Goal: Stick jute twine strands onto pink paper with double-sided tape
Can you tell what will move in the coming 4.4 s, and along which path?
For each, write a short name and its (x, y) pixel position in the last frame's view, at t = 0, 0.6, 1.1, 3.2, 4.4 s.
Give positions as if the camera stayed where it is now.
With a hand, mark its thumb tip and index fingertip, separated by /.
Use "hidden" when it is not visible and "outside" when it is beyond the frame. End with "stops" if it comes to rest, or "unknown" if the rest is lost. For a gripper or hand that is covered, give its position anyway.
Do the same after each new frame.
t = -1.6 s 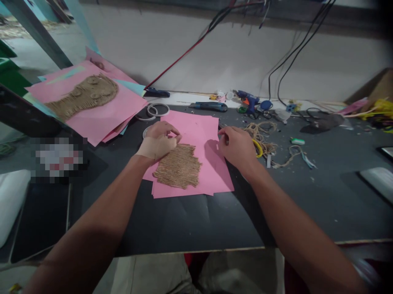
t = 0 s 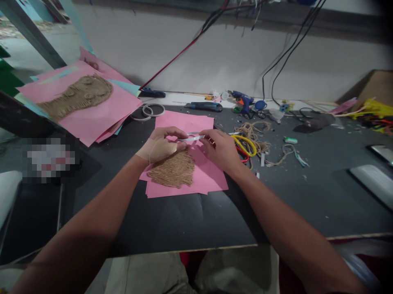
left hand: (188, 144)/(188, 139) (190, 145)/(189, 142) (189, 144)/(188, 140) (185, 141)/(185, 138) (186, 134)/(186, 129)
right hand: (202, 140)/(198, 136) (198, 143)/(195, 139) (232, 149)/(229, 148) (262, 204)/(257, 193) (191, 143)/(196, 141)

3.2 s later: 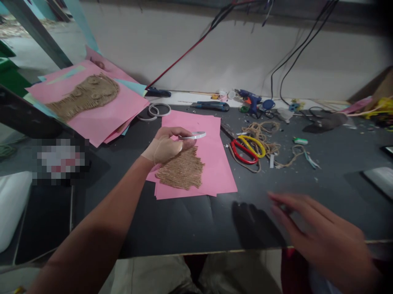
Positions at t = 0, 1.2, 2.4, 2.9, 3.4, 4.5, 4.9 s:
thin white tape roll: (192, 136) (192, 143) (189, 145) (192, 141) (195, 131) (188, 133) (187, 133)
scissors with red and yellow handles: (243, 145) (243, 145) (243, 145) (243, 145) (243, 145) (239, 144) (248, 132)
left hand: (194, 142)/(194, 139) (195, 134)/(194, 130) (195, 133)/(192, 130) (198, 134)/(194, 127) (197, 141)/(199, 140) (191, 138)/(195, 135) (190, 136)/(194, 133)
right hand: (275, 208)/(270, 196) (201, 145)/(205, 142) (198, 148)/(199, 139) (202, 143)/(207, 141) (204, 142)/(203, 139) (240, 147)/(249, 143) (249, 141)/(257, 130)

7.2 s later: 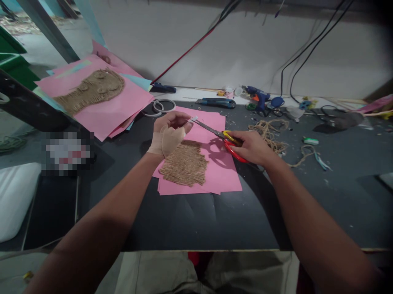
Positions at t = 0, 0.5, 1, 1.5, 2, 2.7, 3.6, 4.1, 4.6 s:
small piece of white double-sided tape: hidden hidden hidden hidden (194, 118) (193, 126) (188, 145) hidden hidden
left hand: (192, 125)/(190, 119) (193, 125)/(190, 118) (193, 126)/(191, 119) (192, 126)/(190, 118) (190, 125)/(189, 118) (193, 130)/(193, 128) (202, 141)/(205, 129) (207, 151)/(210, 140) (196, 135)/(196, 134)
right hand: (224, 145)/(221, 142) (222, 148)/(224, 146) (220, 149)/(224, 148) (220, 147)/(226, 151) (222, 145)/(223, 147) (224, 147)/(224, 144) (226, 137)/(227, 135) (208, 146)/(207, 148) (205, 149)/(206, 154)

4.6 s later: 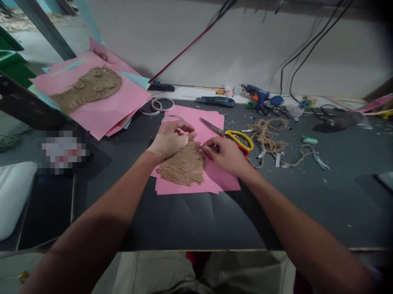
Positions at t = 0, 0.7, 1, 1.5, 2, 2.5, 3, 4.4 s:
left hand: (195, 134)/(195, 133) (193, 140)/(195, 139) stops

